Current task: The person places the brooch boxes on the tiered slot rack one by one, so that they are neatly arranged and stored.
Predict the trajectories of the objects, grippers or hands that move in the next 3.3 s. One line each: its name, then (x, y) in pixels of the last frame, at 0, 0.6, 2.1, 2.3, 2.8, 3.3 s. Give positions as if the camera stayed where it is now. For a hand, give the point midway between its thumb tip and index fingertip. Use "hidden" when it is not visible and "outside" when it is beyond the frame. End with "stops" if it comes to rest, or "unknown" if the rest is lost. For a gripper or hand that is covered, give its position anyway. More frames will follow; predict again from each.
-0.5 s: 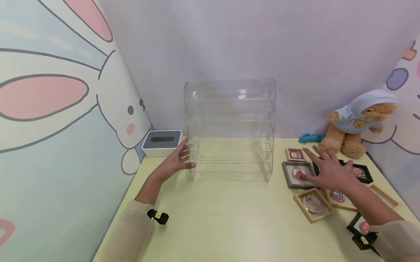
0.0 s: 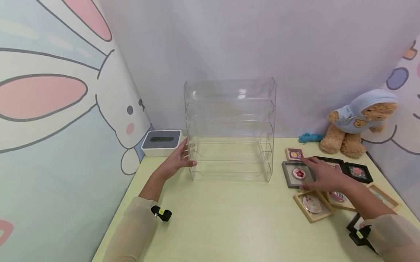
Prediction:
gray brooch box with red flower badge: (299, 174) (298, 173) (305, 151) (306, 143) (305, 127) (299, 110)
right hand: (305, 174) (303, 176) (311, 155) (311, 147) (313, 129) (304, 109)

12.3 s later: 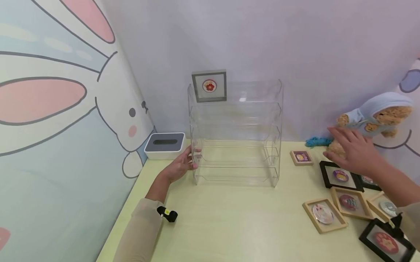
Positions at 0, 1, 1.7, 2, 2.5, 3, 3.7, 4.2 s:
black brooch box with purple and yellow badge: (341, 175) (341, 175) (340, 175) (339, 175) (338, 174) (337, 173) (340, 168) (334, 154)
right hand: (330, 141) (356, 174) (361, 177) (361, 178) (354, 178) (347, 175) (348, 171) (342, 156)

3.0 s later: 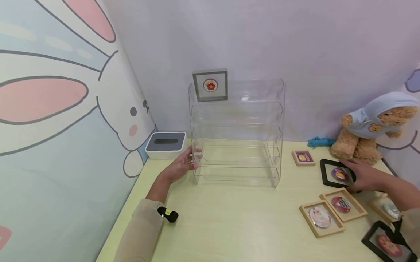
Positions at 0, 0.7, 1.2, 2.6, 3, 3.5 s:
black brooch box with purple and yellow badge: (340, 174) (343, 169) (336, 154) (310, 95) (286, 84) (263, 73)
right hand: (350, 176) (351, 172) (345, 157) (319, 95) (294, 86) (267, 71)

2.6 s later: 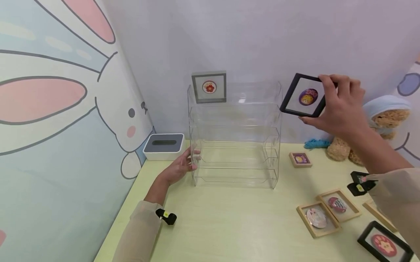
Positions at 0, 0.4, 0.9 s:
black brooch box with purple and yellow badge: (307, 97) (284, 87) (261, 75)
right hand: (316, 97) (292, 89) (265, 73)

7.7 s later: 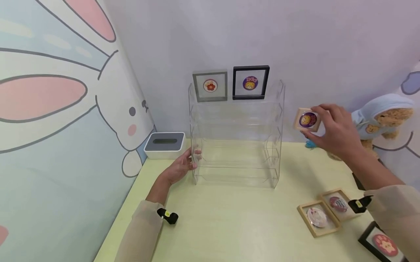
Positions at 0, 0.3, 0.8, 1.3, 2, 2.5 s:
small wooden brooch box with purple badge: (308, 120) (291, 114) (256, 108) (235, 107) (217, 108) (213, 110)
right hand: (313, 122) (295, 114) (259, 108) (237, 106) (217, 109) (214, 111)

